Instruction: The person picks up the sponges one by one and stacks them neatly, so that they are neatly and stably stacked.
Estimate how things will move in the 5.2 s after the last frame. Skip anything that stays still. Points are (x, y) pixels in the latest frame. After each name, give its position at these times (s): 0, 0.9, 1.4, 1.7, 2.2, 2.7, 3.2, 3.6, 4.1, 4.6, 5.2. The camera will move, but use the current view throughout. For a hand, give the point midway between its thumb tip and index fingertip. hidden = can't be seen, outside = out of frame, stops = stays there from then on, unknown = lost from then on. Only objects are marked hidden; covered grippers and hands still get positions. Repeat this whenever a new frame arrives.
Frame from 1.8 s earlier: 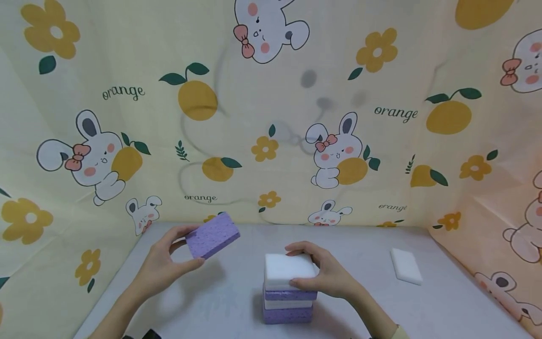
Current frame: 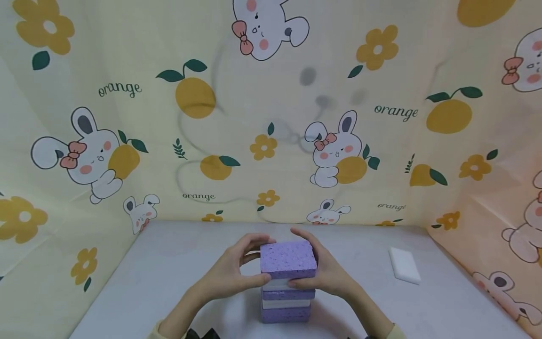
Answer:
white sponge: (405, 265) (405, 265) (405, 265) (405, 265) (405, 265) (405, 265) (405, 265) (403, 264) (401, 263) (399, 262) (390, 261)
right hand: (299, 254) (298, 263) (299, 264) (299, 264) (310, 255) (377, 242) (403, 253) (407, 254) (408, 257) (406, 258) (399, 260)

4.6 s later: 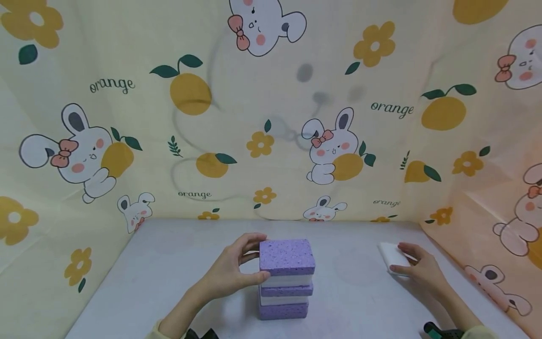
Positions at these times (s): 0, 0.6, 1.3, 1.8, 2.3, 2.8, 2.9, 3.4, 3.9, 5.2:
white sponge: (395, 258) (386, 257) (385, 258) (383, 258) (380, 258) (374, 258) (372, 258) (361, 259) (357, 258) (298, 246)
right hand: (401, 253) (394, 255) (394, 255) (394, 256) (391, 256) (385, 257) (383, 257) (374, 258) (369, 255) (314, 242)

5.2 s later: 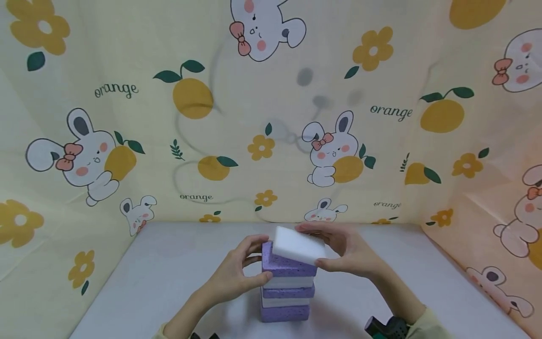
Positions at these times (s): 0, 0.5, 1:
white sponge: (299, 246) (290, 250) (288, 251)
right hand: (315, 243) (304, 246) (302, 245)

